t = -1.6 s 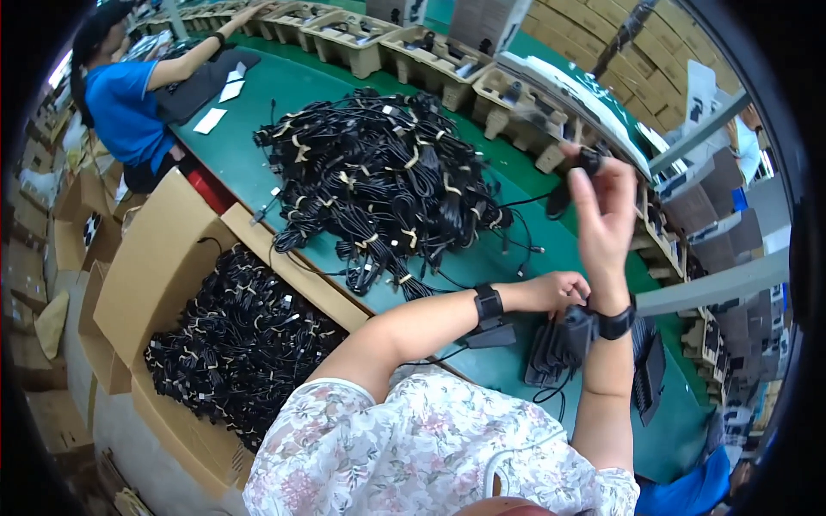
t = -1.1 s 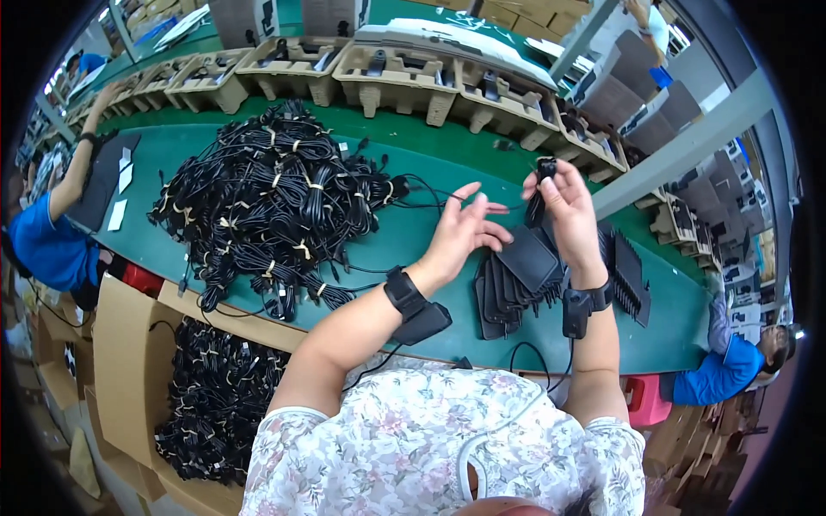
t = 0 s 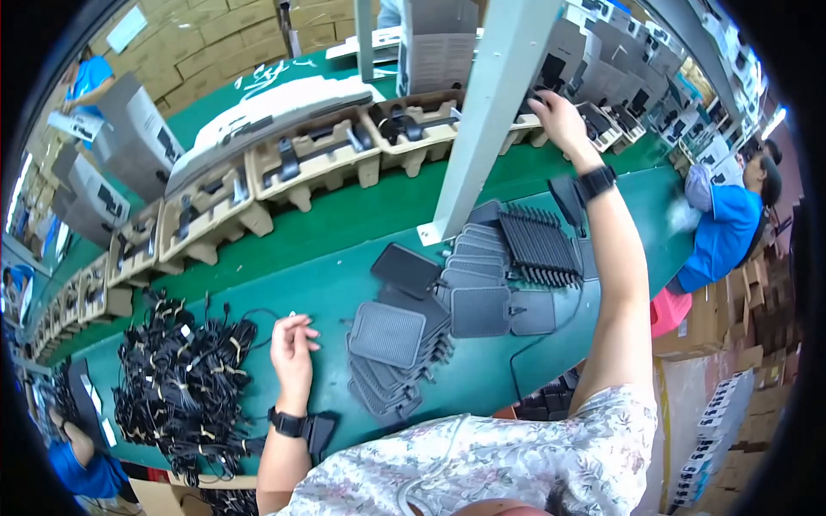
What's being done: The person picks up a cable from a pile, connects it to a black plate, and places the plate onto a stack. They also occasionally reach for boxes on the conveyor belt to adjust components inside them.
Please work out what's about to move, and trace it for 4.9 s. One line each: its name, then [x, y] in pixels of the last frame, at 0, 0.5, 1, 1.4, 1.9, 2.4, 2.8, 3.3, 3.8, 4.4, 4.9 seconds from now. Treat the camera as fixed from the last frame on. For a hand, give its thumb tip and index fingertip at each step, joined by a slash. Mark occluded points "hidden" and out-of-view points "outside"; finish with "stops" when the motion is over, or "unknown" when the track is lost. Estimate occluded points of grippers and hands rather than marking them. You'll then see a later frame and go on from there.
black textured plate: [405, 270] [405, 270] [405, 270] [405, 270] [405, 270] [401, 261] [485, 355] [504, 60] hidden hidden hidden
black textured plate: [386, 333] [386, 333] [386, 333] [386, 333] [386, 333] [386, 333] [382, 342] [378, 354] [336, 324] [340, 205] [404, 97]
left hand: [301, 326]/[303, 319] [292, 333]/[295, 330] [293, 338]/[299, 334] [293, 334]/[300, 331] [312, 316]/[310, 307] [379, 275]/[365, 273] [446, 325]/[451, 297] [380, 364]/[356, 314] [308, 327]/[293, 304] [308, 319]/[293, 305] [293, 340]/[281, 327]
right hand: [532, 101]/[538, 94] [489, 100]/[491, 98] [486, 89]/[490, 88] [500, 90]/[494, 88] [512, 99]/[512, 93] [499, 140]/[497, 124] [497, 330]/[473, 314] [494, 69]/[507, 70] [500, 87]/[512, 83] [355, 233]/[358, 209] [417, 88]/[421, 78]

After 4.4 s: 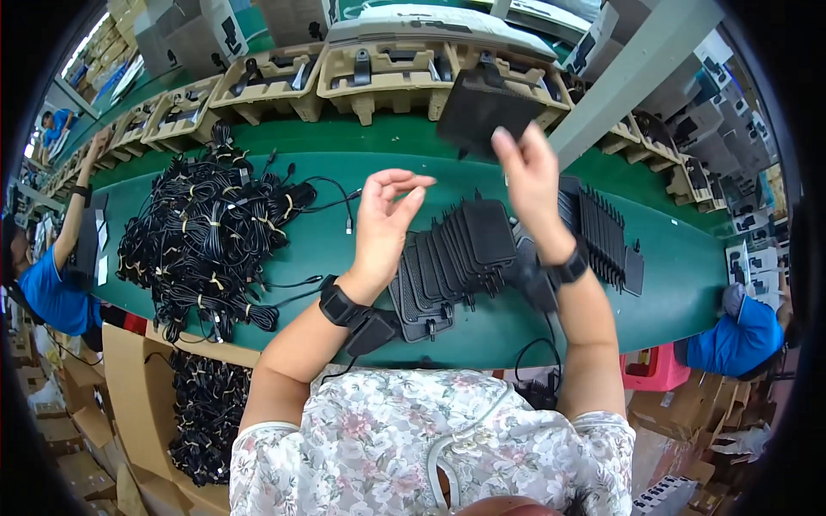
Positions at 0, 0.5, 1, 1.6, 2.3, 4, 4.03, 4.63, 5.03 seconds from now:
black textured plate: [487, 116] [549, 77] [563, 85] [578, 93] stops
bundled black cable: [296, 199] [296, 199] [296, 199] [294, 196] [372, 201] [410, 101] [411, 99] [421, 94] [426, 96]
molded pulp tray with parts: [385, 75] [385, 75] [385, 75] [385, 75] [385, 75] [449, 97] [450, 95] [464, 95] [466, 96]
molded pulp tray with parts: [267, 80] [267, 80] [267, 80] [267, 80] [267, 80] [267, 80] [267, 80] [267, 80] [314, 96]
left hand: [420, 192]/[410, 175] [373, 221]/[366, 204] [382, 219]/[382, 207] [392, 218]/[386, 204] [386, 215]/[395, 207] [380, 223]/[379, 204] [376, 218]/[374, 199] [339, 161]/[338, 158] [329, 130]/[333, 139]
right hand: [494, 142]/[500, 127] [560, 70]/[565, 65] [519, 57]/[527, 50] [303, 206]/[296, 185] [372, 192]/[362, 165] [408, 96]/[417, 93] [407, 96]/[415, 92] [416, 97]/[419, 95] [424, 128]/[427, 117]

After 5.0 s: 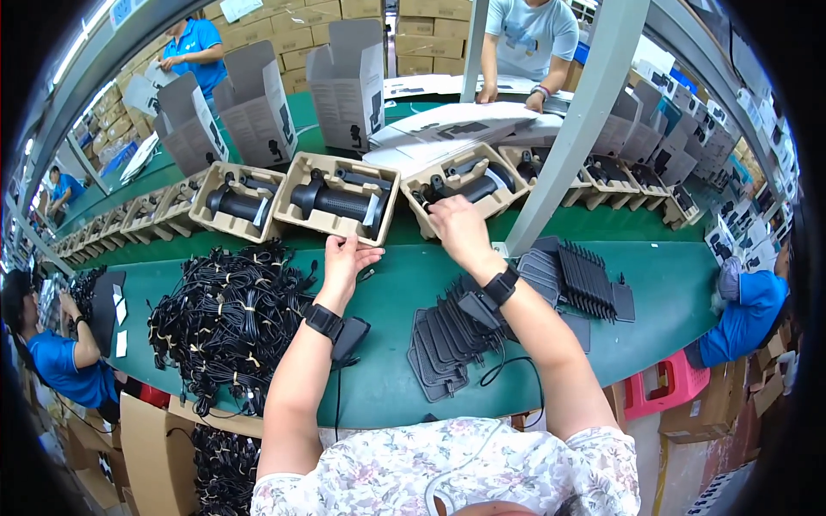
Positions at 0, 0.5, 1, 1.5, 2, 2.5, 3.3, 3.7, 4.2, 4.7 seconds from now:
black textured plate: [622, 302] [622, 302] [622, 302] [611, 294] [604, 289] [487, 271] [400, 253] [415, 156] [385, 173] [417, 174]
molded pulp tray with parts: [337, 197] [344, 197] [368, 188] stops
left hand: [352, 228]/[354, 236] [364, 226]/[365, 233] [387, 241]/[391, 241] [412, 304]/[408, 288] [426, 275]/[423, 260] [479, 283]/[491, 272] [384, 271]/[382, 264] [316, 312]/[312, 294] [220, 312]/[214, 299] [266, 354]/[263, 337]
right hand: [433, 221]/[434, 210] [425, 214]/[429, 197] [417, 182]/[425, 172] [605, 262]/[609, 258] [613, 275]/[621, 275] [528, 294]/[538, 293] [416, 238]/[423, 226] [424, 136]/[435, 136] [378, 167]/[381, 153] [218, 274]/[224, 261]

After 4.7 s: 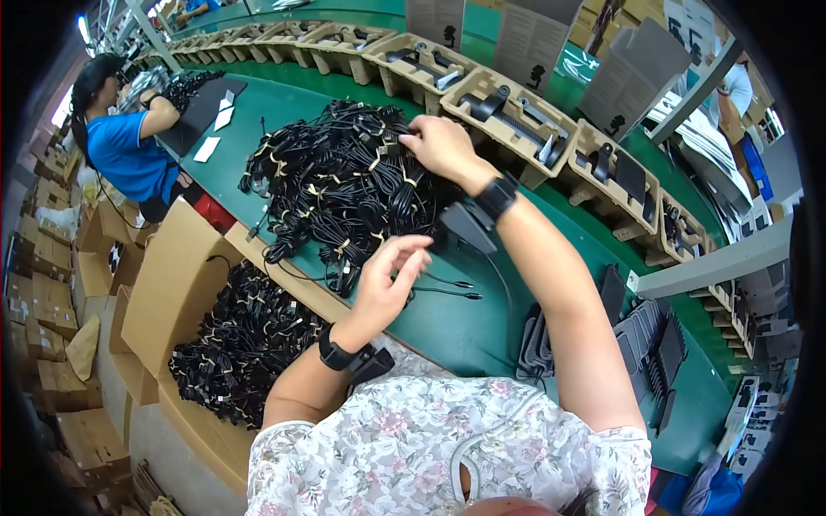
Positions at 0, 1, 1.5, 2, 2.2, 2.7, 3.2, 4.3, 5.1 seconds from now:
bundled black cable: [407, 134] [741, 306] [723, 260] hidden hidden hidden hidden hidden hidden
black textured plate: [610, 295] [610, 295] [610, 295] [610, 295] [610, 295] [610, 295] [583, 300] [663, 207] [663, 207]
left hand: [428, 262]/[433, 240] [557, 258]/[562, 245] [470, 222]/[472, 208] [466, 220]/[469, 209] [471, 222]/[475, 214] [476, 221]/[483, 220] [481, 225]/[490, 223] [503, 236]/[510, 233] [502, 223]/[516, 208]
right hand: [403, 137]/[414, 126] [734, 317]/[744, 308] [727, 265]/[731, 256] [709, 253]/[712, 250] [716, 260]/[718, 260] [720, 275]/[720, 268] [607, 284]/[590, 264] [519, 147]/[521, 131] [428, 175]/[423, 157]

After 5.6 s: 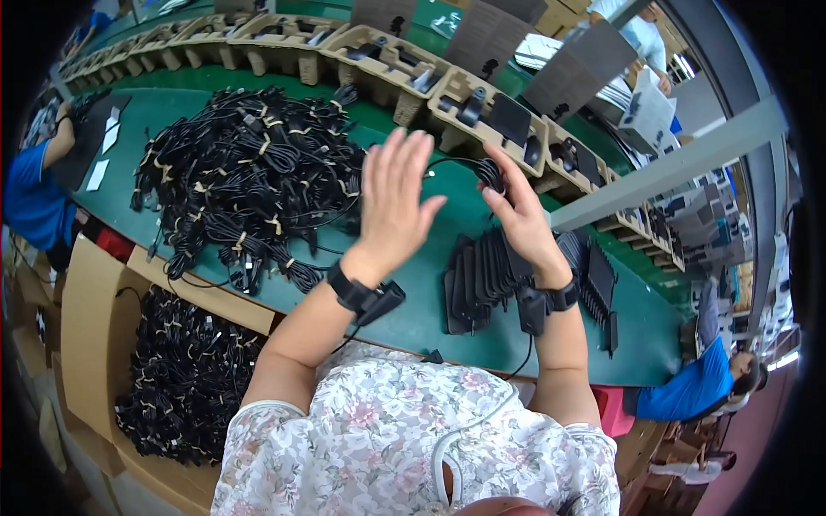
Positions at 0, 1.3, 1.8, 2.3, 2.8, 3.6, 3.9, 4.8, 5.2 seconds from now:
black textured plate: [508, 119] [508, 119] [508, 119] [508, 119] [508, 119] [508, 119] [508, 119] [508, 119] [571, 138]
bundled black cable: hidden [381, 176] [381, 176] [381, 176] [381, 176] [453, 153] [457, 172] [438, 208] [438, 217]
molded pulp tray with parts: [489, 120] [489, 120] [489, 120] [489, 120] [489, 120] [489, 120] [489, 120] [489, 120] [552, 140]
left hand: [445, 203]/[442, 177] [462, 216]/[465, 214] [448, 211]/[450, 206] [450, 214]/[453, 212] [453, 221]/[455, 217] [434, 180]/[436, 162] [436, 176]/[443, 170] [451, 209]/[442, 205] [432, 201]/[427, 205]
right hand: [482, 187]/[484, 168] [561, 209]/[559, 183] [584, 141]/[587, 146] [572, 148]/[575, 150] [569, 146]/[574, 147] [453, 163]/[453, 150] [462, 178]/[464, 168] [449, 236]/[448, 188] [547, 151]/[553, 131]

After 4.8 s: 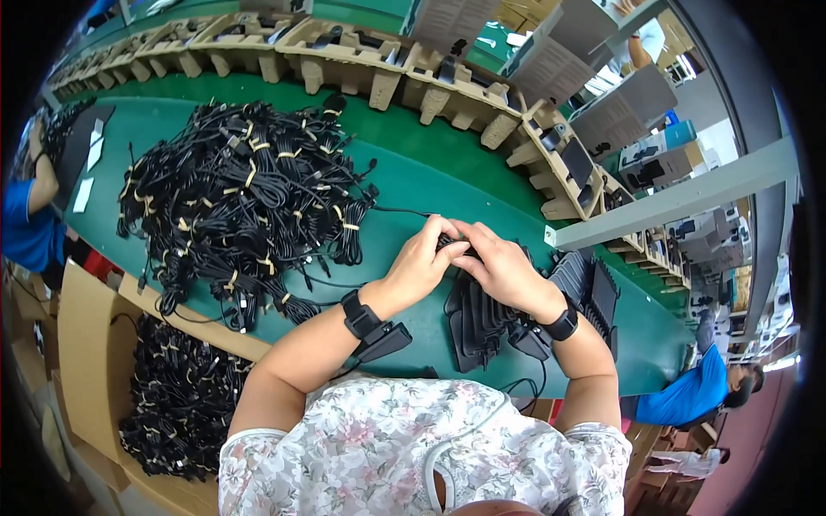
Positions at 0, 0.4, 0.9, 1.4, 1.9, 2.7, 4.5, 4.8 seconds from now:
black textured plate: [577, 161] [589, 158] [594, 158] [604, 164] hidden hidden hidden hidden
bundled black cable: [448, 243] [447, 246] [446, 248] [471, 228] [586, 126] hidden hidden hidden
black textured plate: [522, 272] [522, 272] [522, 272] [522, 272] [522, 272] [522, 272] [541, 177] [570, 118]
left hand: [462, 244]/[452, 238] [440, 232]/[436, 235] [445, 238]/[437, 239] [451, 237]/[447, 212] [450, 244]/[447, 216] [454, 260]/[452, 235] [443, 253]/[448, 241] [438, 255]/[446, 243]
right hand: [459, 273]/[459, 220] [562, 167]/[570, 147] [569, 178]/[576, 151] [478, 225]/[470, 206] [594, 117]/[594, 114] [566, 130]/[568, 130] [552, 178]/[558, 168] [580, 117]/[579, 115]

